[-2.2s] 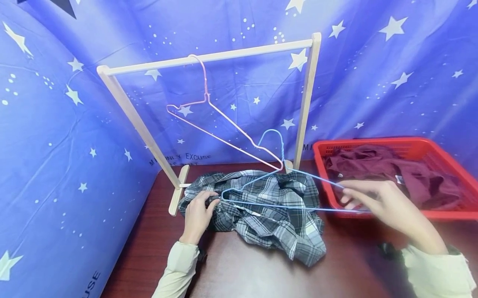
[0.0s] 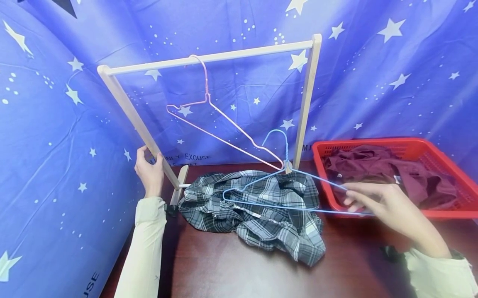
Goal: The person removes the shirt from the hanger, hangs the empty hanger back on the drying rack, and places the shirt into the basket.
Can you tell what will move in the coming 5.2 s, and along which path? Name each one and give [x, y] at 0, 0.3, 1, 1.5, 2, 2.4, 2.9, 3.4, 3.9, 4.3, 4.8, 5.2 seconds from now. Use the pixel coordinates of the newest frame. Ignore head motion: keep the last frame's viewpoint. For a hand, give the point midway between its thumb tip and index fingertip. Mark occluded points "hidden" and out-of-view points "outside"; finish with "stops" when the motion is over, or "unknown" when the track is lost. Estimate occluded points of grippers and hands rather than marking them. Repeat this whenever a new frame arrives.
blue wire hanger: [291, 188] [290, 184] [299, 151] [301, 121] [291, 102] [280, 106] [278, 114] [277, 114] [282, 114] stops
right hand: [353, 192] [353, 190] [363, 169] [365, 148] [352, 130] [338, 128] [330, 141] [331, 164] [316, 180] [290, 192] [264, 202] [259, 203]

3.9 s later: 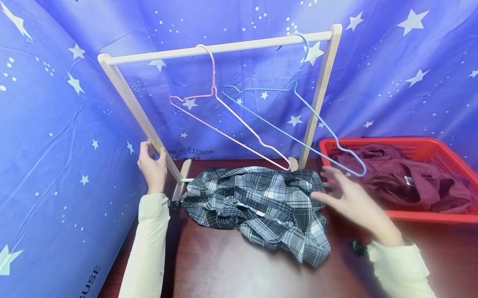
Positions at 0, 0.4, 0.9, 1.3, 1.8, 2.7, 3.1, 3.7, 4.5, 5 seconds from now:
gray plaid shirt: [260, 209] [260, 209] [260, 209] [256, 209] [255, 208] [255, 210] [255, 213] [255, 218] [262, 206] [275, 192]
right hand: [324, 180] [297, 191] [269, 201] [264, 201] [260, 202] [259, 212] [259, 215] [259, 220] [268, 198] [284, 181]

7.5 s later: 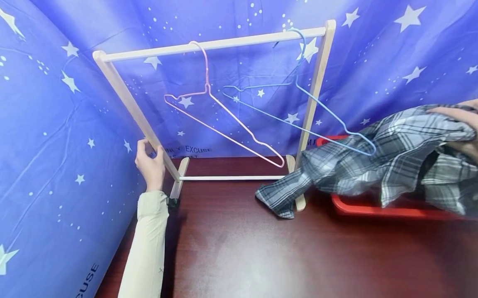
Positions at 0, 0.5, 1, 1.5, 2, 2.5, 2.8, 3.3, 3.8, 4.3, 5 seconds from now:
gray plaid shirt: [381, 163] [388, 158] [395, 153] [382, 162] [375, 171] [377, 173] [378, 172] [382, 173] stops

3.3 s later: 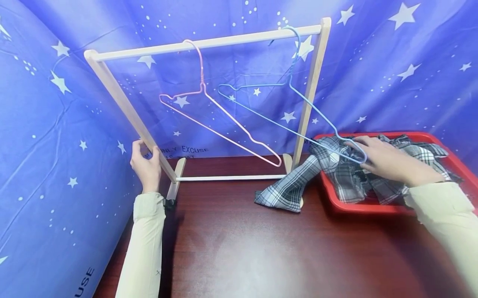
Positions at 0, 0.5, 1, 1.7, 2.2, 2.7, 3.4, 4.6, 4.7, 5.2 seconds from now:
gray plaid shirt: [376, 171] [376, 171] [376, 171] [382, 173] [383, 172] [382, 171] [389, 170] stops
right hand: [360, 153] [335, 157] [308, 176] [286, 196] [290, 201] [301, 191] [350, 170] [347, 191] [347, 191] [348, 182]

